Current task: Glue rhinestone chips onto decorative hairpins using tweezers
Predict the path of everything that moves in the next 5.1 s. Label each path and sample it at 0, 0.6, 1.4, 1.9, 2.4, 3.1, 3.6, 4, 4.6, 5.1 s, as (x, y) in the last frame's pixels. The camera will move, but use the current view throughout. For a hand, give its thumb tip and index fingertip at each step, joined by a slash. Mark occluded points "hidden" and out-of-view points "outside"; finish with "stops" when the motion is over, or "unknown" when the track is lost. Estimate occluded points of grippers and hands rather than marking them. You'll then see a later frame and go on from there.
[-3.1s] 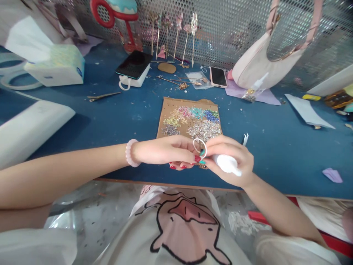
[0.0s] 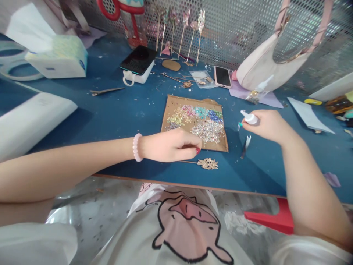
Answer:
white glue bottle with yellow label: hidden (246, 116) (238, 124) (235, 124) (233, 128) (245, 140) (245, 136) (254, 121) (261, 114) (234, 139)
left hand: (196, 150)/(190, 157) (194, 155)/(201, 161) (187, 170)/(173, 170) (252, 196)/(243, 192) (233, 178)/(237, 185) (220, 145)/(220, 147) (215, 144)/(225, 146) (212, 142)/(223, 142) (209, 141)/(219, 144) (189, 161)/(190, 163)

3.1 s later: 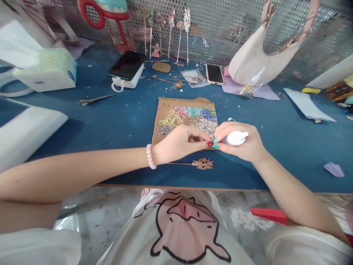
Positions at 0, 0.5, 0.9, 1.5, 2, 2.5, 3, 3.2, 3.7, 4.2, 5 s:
white glue bottle with yellow label: (236, 138) (237, 133) (246, 117) (255, 109) (227, 137) (227, 139) (229, 148) (224, 149) (220, 155) (218, 154) (218, 153)
left hand: (212, 145)/(212, 147) (207, 143)/(217, 145) (204, 141)/(216, 141) (201, 141)/(211, 143) (182, 163)/(184, 164) (181, 165)/(183, 165) (179, 162)/(186, 166) (179, 162)/(186, 166) (180, 162)/(186, 167) (181, 163)/(183, 168) (181, 163)/(185, 165)
right hand: (215, 146)/(217, 145) (217, 141)/(218, 139) (230, 124)/(231, 121) (242, 114)/(242, 110) (225, 142)/(216, 131) (233, 164)/(224, 140) (219, 157)/(218, 143) (215, 160)/(212, 149) (211, 165)/(206, 157) (211, 163)/(205, 155) (213, 160)/(205, 153)

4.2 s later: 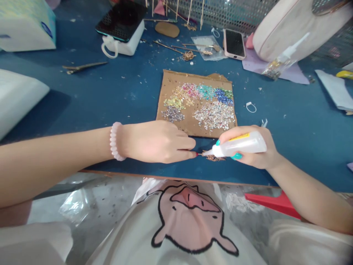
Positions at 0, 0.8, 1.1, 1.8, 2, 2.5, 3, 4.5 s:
right hand: (228, 155)/(221, 145) (232, 152)/(221, 143) (230, 152)/(221, 143) (234, 149)/(224, 144) (233, 150)/(224, 145) (239, 165)/(225, 143) (232, 155)/(225, 145) (230, 151)/(221, 145)

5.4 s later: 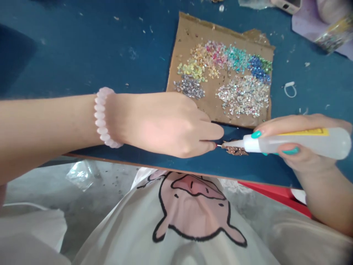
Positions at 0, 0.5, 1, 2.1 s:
left hand: (206, 143)/(203, 150) (206, 141)/(200, 144) (208, 137)/(203, 140) (192, 143)/(202, 150)
right hand: (276, 144)/(258, 133) (263, 145)/(265, 133) (269, 150)/(255, 134) unknown

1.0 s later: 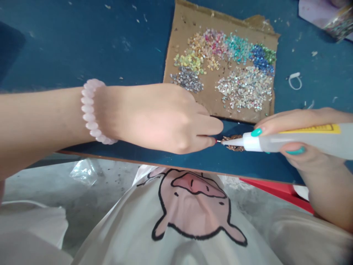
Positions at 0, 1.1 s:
left hand: (207, 133)/(202, 136) (191, 139)/(201, 146)

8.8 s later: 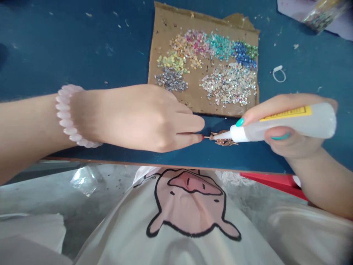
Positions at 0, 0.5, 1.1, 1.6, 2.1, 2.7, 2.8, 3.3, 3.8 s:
white glue bottle with yellow label: (283, 124) (281, 125) (283, 125) (283, 126) (286, 127) (286, 130) (289, 130) (288, 125) (282, 124)
left hand: (160, 140)/(188, 146) (175, 136)/(192, 143) (195, 129)/(193, 137) (182, 136)/(187, 141) (176, 135)/(191, 142) (175, 136)/(190, 144) (169, 137)/(189, 144) (174, 134)/(193, 142) (171, 139)/(185, 142)
right hand: (268, 128)/(240, 125) (262, 125)/(239, 125) (263, 119)/(239, 125) (260, 124)/(240, 125) (264, 128)/(243, 129) (263, 134)/(247, 132) (268, 132)/(246, 131) (257, 128)/(242, 123) (253, 129)/(238, 121)

